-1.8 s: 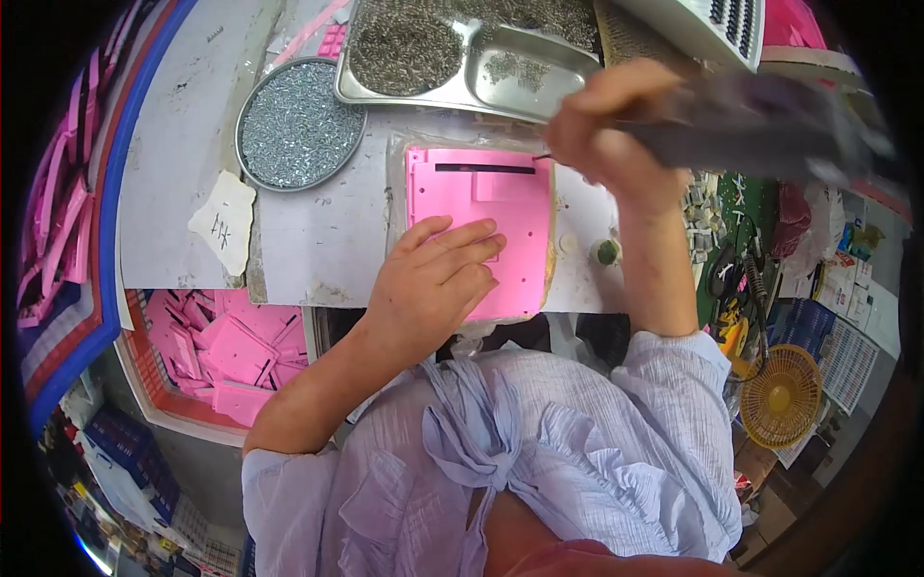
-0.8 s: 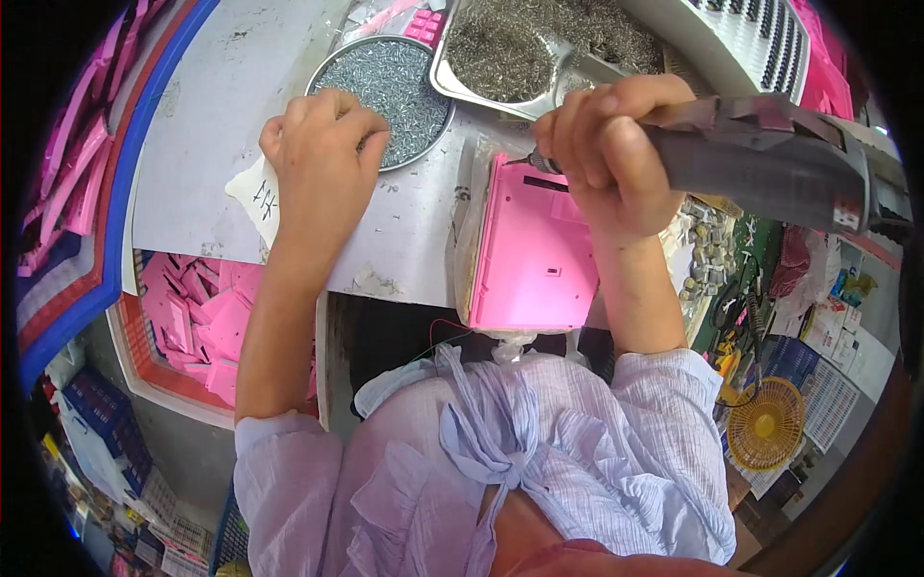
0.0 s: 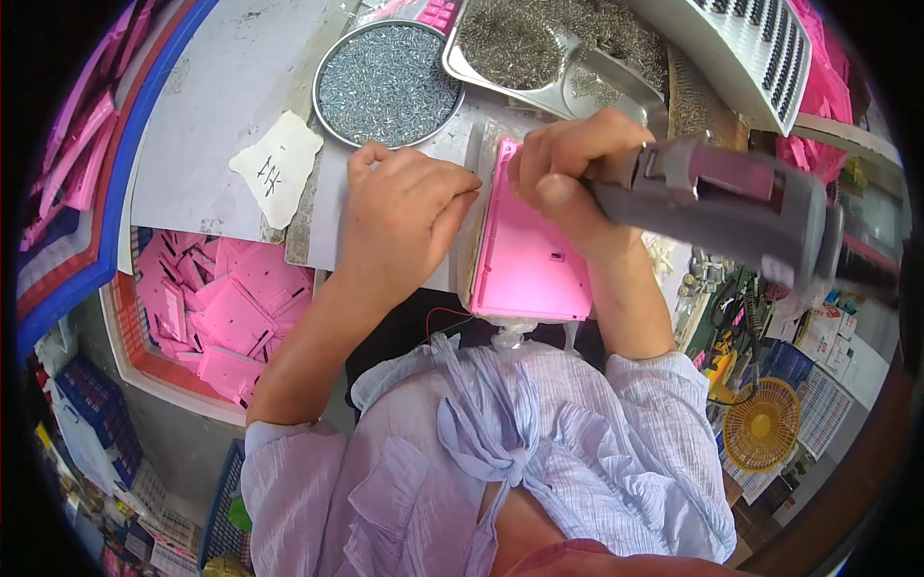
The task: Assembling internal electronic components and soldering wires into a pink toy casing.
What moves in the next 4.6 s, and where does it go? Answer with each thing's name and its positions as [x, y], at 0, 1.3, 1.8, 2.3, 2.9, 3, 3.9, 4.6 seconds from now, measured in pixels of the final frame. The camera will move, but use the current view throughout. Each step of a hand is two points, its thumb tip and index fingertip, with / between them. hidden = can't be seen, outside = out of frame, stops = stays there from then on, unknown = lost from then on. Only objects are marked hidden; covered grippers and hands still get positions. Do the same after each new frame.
gray electric screwdriver: [707, 199] [637, 363] [696, 428] [609, 475] [800, 340] [790, 307] [821, 365] [834, 244]
left hand: [468, 198]/[471, 189] [398, 88]/[386, 83] [484, 295]/[496, 287] [478, 306]/[515, 264] [549, 251]/[578, 229] [552, 255]/[579, 232] [549, 189]/[562, 156] [142, 249]/[95, 271]
right hand: [518, 186]/[549, 167] [490, 288]/[503, 293] [646, 434]/[644, 356] [506, 383]/[531, 354] [750, 289]/[757, 261] [707, 243]/[711, 229] [790, 326]/[787, 283] [777, 213]/[784, 163]

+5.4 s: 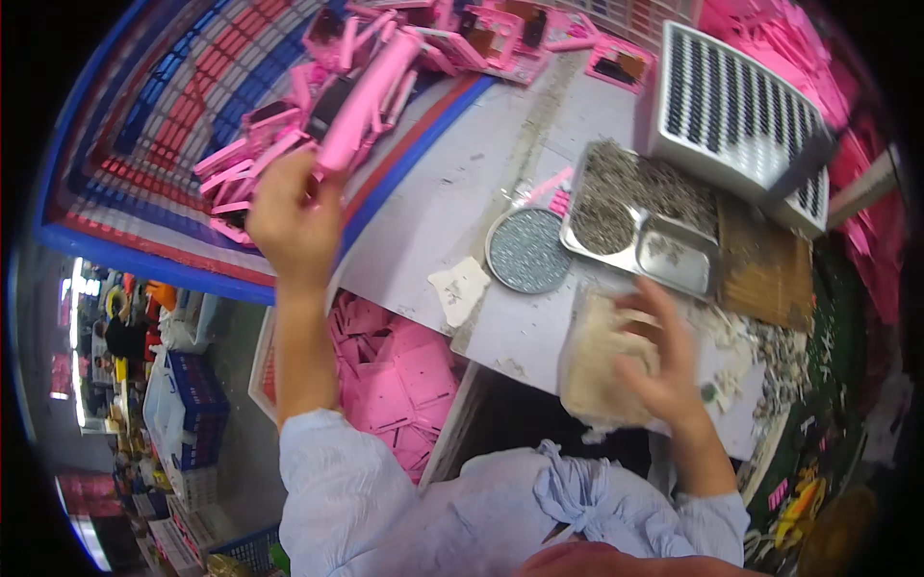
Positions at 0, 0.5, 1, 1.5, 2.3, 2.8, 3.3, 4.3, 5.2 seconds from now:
open pink toy casing with circuit board: [367, 101] [621, 376] [615, 355] stops
left hand: [332, 158]/[311, 157] [564, 440]/[582, 425] [580, 373]/[594, 359] [618, 399]/[639, 385] [539, 434]/[531, 431] [558, 417]/[563, 405] [555, 418]/[563, 406] [555, 410]/[563, 400] [606, 323]/[613, 308]
right hand: [616, 363]/[637, 277] [665, 356]/[643, 354] [653, 329]/[665, 343] [626, 439]/[671, 373] [571, 414]/[577, 393] [582, 426]/[591, 407] [739, 147]/[735, 127] [630, 404]/[636, 391] [689, 353]/[693, 349]

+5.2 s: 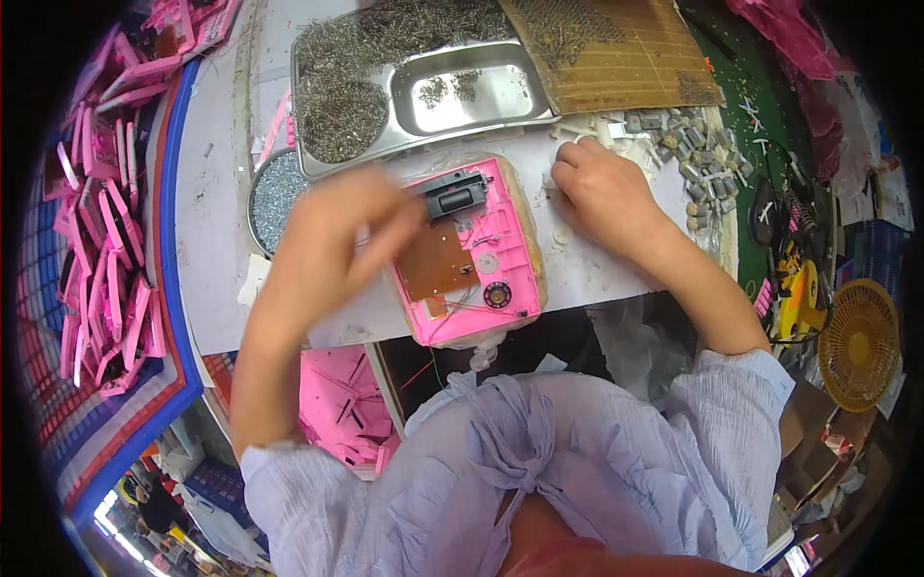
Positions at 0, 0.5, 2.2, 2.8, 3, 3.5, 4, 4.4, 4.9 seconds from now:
left hand: [408, 234]/[407, 210] [432, 73]/[431, 64] [417, 70]/[419, 102] [415, 75]/[416, 120] [411, 79]/[405, 125] [408, 82]/[412, 112] [432, 103]/[437, 83] [437, 81]/[433, 80] [491, 201]/[498, 189]
right hand: [566, 193]/[568, 185] [584, 202]/[571, 178] [438, 85]/[457, 105] [439, 87]/[460, 104] [442, 107]/[455, 92] [449, 106]/[456, 93] [448, 94]/[455, 89] [487, 93]/[495, 73] [602, 182]/[592, 176]

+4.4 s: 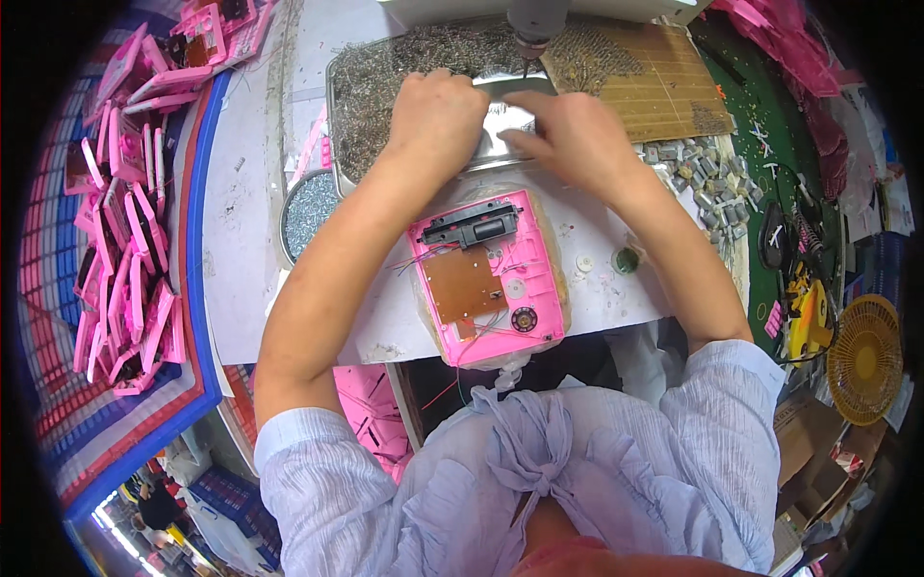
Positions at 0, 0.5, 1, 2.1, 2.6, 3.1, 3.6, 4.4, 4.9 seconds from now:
white plastic plunger: hidden [624, 260] [550, 314] [584, 317] [595, 305] [599, 303] [563, 287] [549, 287] [529, 287]
small metal coil spring: hidden hidden [533, 311] [551, 312] [564, 300] [566, 297] [533, 284] [521, 286] [509, 292]
left hand: [464, 111]/[460, 110] [519, 231]/[525, 219] [505, 316]/[519, 302] [503, 248]/[489, 249] [503, 245]/[487, 247] [528, 259]/[519, 247] [500, 260]/[488, 253] [492, 256]/[484, 253] [481, 271]/[477, 266]
right hand: [513, 125]/[520, 105] [622, 213]/[612, 207] [553, 301]/[541, 290] [596, 333]/[587, 305] [605, 321]/[599, 294] [606, 317]/[601, 291] [584, 297]/[579, 269] [574, 294]/[563, 277] [555, 292]/[542, 276]

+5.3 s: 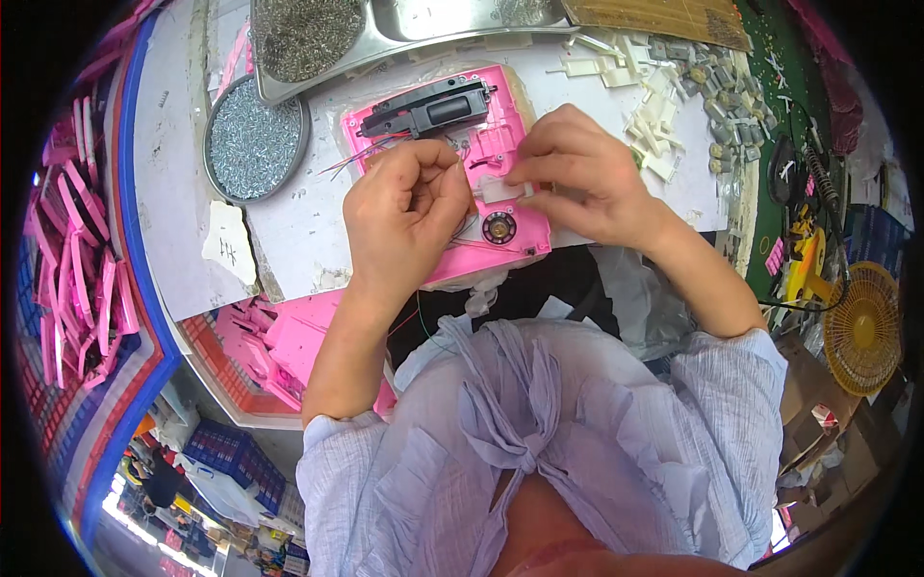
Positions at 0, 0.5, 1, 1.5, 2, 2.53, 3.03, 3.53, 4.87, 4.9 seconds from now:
small silver motor: hidden hidden [695, 75] [665, 127] [604, 203] [654, 204] [686, 215] [700, 196] [631, 156] [632, 156]
left hand: [448, 170]/[442, 165] [325, 266]/[302, 233] [239, 414]/[168, 379] [432, 367]/[278, 262] [621, 234]/[607, 203] [684, 2]/outside [685, 5]/outside outside [449, 259]/[453, 244] [452, 261]/[456, 247]
right hand: [529, 200]/[519, 178] [667, 124]/[667, 103] [698, 83]/[697, 61] [662, 150]/[656, 117] [636, 231]/[633, 203] [655, 238]/[639, 171] [683, 250]/[678, 184] [686, 226]/[695, 172] [644, 178]/[633, 143] [643, 175]/[631, 141]

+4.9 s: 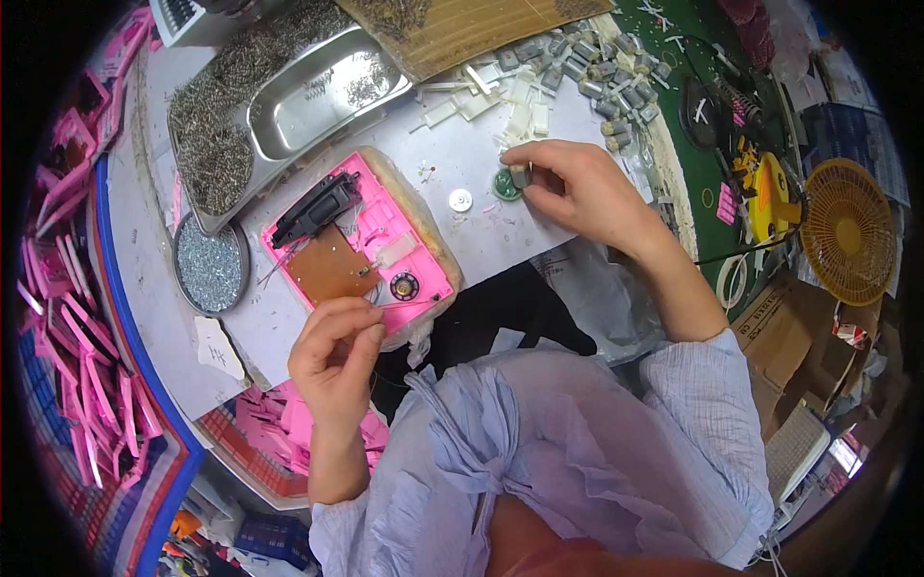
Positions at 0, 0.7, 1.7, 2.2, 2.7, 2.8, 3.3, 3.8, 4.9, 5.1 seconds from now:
small silver motor: [518, 173] [430, 283] [418, 310] [427, 278] [399, 218] [385, 218] [382, 212] [357, 225] [352, 234] [370, 220]
left hand: [375, 326]/[372, 315] [424, 314]/[402, 290] [411, 319]/[392, 312] [381, 279]/[358, 267] [394, 290]/[390, 278] [397, 293]/[395, 277] [318, 271]/[307, 268] [330, 283]/[316, 281] [335, 263]/[326, 238] [354, 235]/[352, 213]
right hand: [536, 187]/[513, 159] [444, 310]/[406, 265] [440, 316]/[416, 309] [448, 284]/[423, 273] [415, 225]/[396, 199] [403, 222]/[382, 199] [402, 207]/[378, 195] [372, 229]/[336, 217] [370, 233]/[352, 228] [377, 219]/[369, 208]

